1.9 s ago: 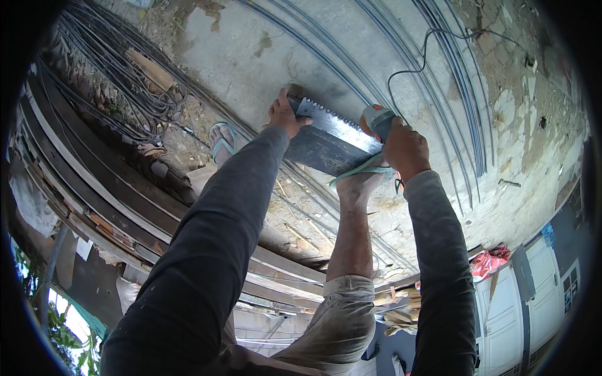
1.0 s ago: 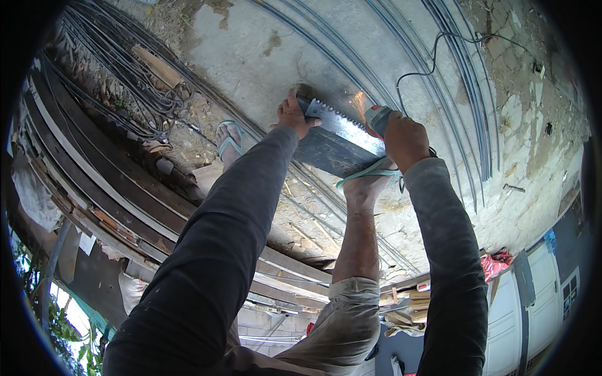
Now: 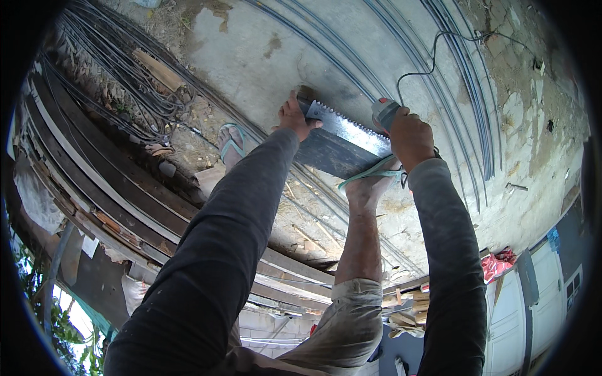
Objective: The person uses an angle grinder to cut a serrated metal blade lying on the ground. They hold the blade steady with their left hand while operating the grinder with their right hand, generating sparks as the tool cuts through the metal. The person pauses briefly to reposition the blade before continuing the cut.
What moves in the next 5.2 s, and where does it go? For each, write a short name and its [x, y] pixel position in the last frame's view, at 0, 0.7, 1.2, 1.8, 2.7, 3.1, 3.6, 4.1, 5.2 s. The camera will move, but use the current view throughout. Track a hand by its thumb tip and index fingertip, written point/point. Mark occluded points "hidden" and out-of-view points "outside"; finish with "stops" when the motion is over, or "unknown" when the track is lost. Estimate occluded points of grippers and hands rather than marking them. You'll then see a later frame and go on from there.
corded angle grinder: [395, 122] [382, 172] [380, 171] [401, 135] [389, 132] [401, 127] [402, 160] [399, 142] [394, 133]
right hand: [400, 131]/[409, 118] [381, 152]/[376, 157] [378, 150]/[373, 154] [403, 144]/[414, 132] [392, 140]/[404, 123] [404, 138]/[416, 126] [392, 150]/[410, 147] [402, 151]/[411, 141] [399, 141]/[410, 130]

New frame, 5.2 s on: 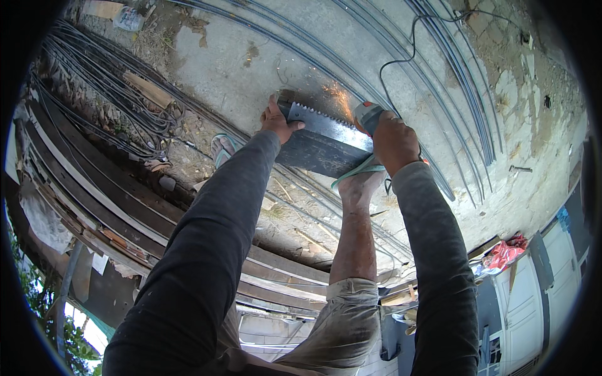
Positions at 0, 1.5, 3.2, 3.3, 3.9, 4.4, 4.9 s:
corded angle grinder: [378, 125] [373, 124] [372, 164] [372, 164] [376, 157] [385, 127] [378, 125]
right hand: [384, 133]/[394, 120] [375, 133]/[387, 114] [368, 143]/[364, 148] [368, 143]/[364, 149] [373, 137]/[369, 141] [386, 139]/[398, 126] [382, 132]/[392, 117]

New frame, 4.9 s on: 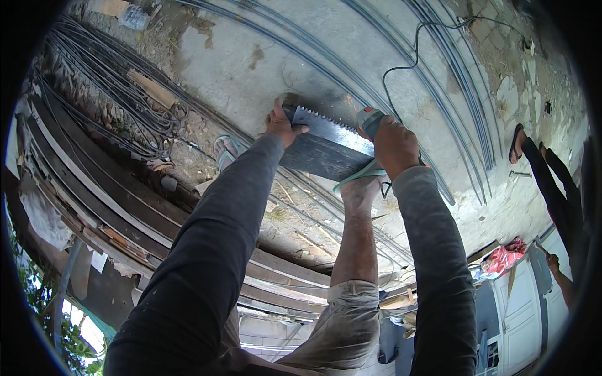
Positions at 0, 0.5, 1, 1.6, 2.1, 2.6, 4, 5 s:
corded angle grinder: [381, 130] [376, 128] [429, 175] [517, 235] [519, 313] [465, 347] [500, 265] [402, 162]
hand saw with orange handle: [348, 138] [347, 137] [362, 143] [362, 143] [362, 143] [362, 143] [362, 143] [352, 139]
left hand: [306, 129]/[275, 99] [305, 128]/[275, 98] [254, 165]/[234, 139] [207, 306]/[192, 283] [483, 309]/[481, 290] unknown
right hand: [384, 137]/[395, 123] [381, 135]/[391, 118] [420, 169]/[438, 169] [514, 238]/[521, 231] [539, 306]/[535, 294] [483, 349]/[478, 343] [493, 270]/[508, 262] [396, 148]/[393, 149]

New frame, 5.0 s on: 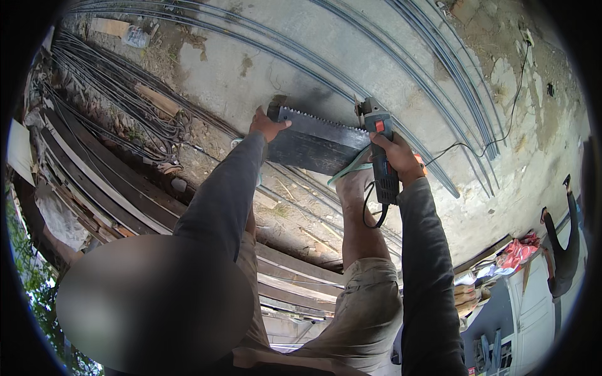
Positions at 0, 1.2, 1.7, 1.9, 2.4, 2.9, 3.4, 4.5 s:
corded angle grinder: [382, 150] [361, 150] [361, 151] [361, 152] [359, 154] [390, 172] [361, 160] [358, 155]
left hand: [288, 126]/[259, 110] [300, 126]/[266, 108] [300, 127]/[264, 108] [300, 127]/[266, 108] [298, 128]/[267, 105] [294, 115]/[286, 107] [296, 117]/[274, 96] [300, 125]/[263, 107]
right hand: [372, 137]/[374, 139] [356, 131]/[355, 141] [355, 134]/[355, 143] [355, 134]/[355, 142] [355, 137]/[355, 140] [400, 158]/[390, 160] [360, 142]/[359, 147] [352, 136]/[351, 141]

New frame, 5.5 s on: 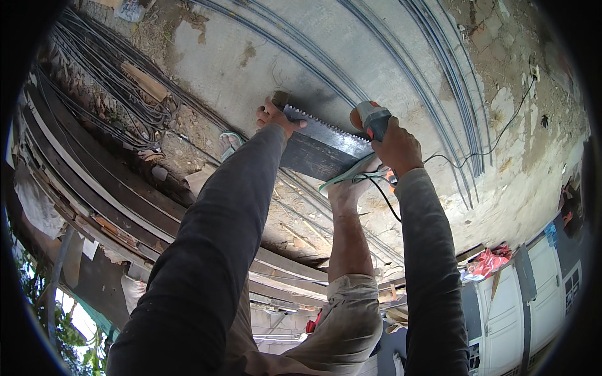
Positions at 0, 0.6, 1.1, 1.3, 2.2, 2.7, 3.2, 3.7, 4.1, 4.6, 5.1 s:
corded angle grinder: [384, 132] [373, 132] [370, 129] [370, 129] [368, 129] [367, 128] [372, 124] [366, 168] [364, 169] stops
right hand: [379, 142]/[393, 128] [375, 141]/[384, 128] [372, 137]/[382, 123] [372, 136]/[381, 122] [371, 138]/[380, 119] [370, 137]/[379, 119] [375, 134]/[382, 120] [364, 150]/[363, 154] [363, 151]/[358, 156] [358, 153]/[353, 155] [357, 151]/[353, 155]

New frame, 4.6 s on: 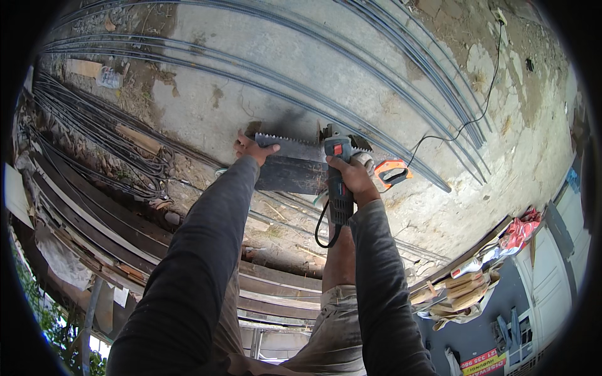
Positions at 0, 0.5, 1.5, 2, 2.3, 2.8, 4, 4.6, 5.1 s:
corded angle grinder: [340, 175] [339, 173] [351, 133] [346, 138] [346, 138] [343, 137] [340, 139] [345, 168] [343, 172]
right hand: [330, 159]/[331, 162] [330, 157]/[330, 162] [354, 145]/[362, 130] [351, 145]/[358, 134] [349, 145]/[356, 134] [341, 143]/[353, 127] [341, 147]/[350, 129] [335, 151]/[336, 156] [336, 153]/[335, 160]

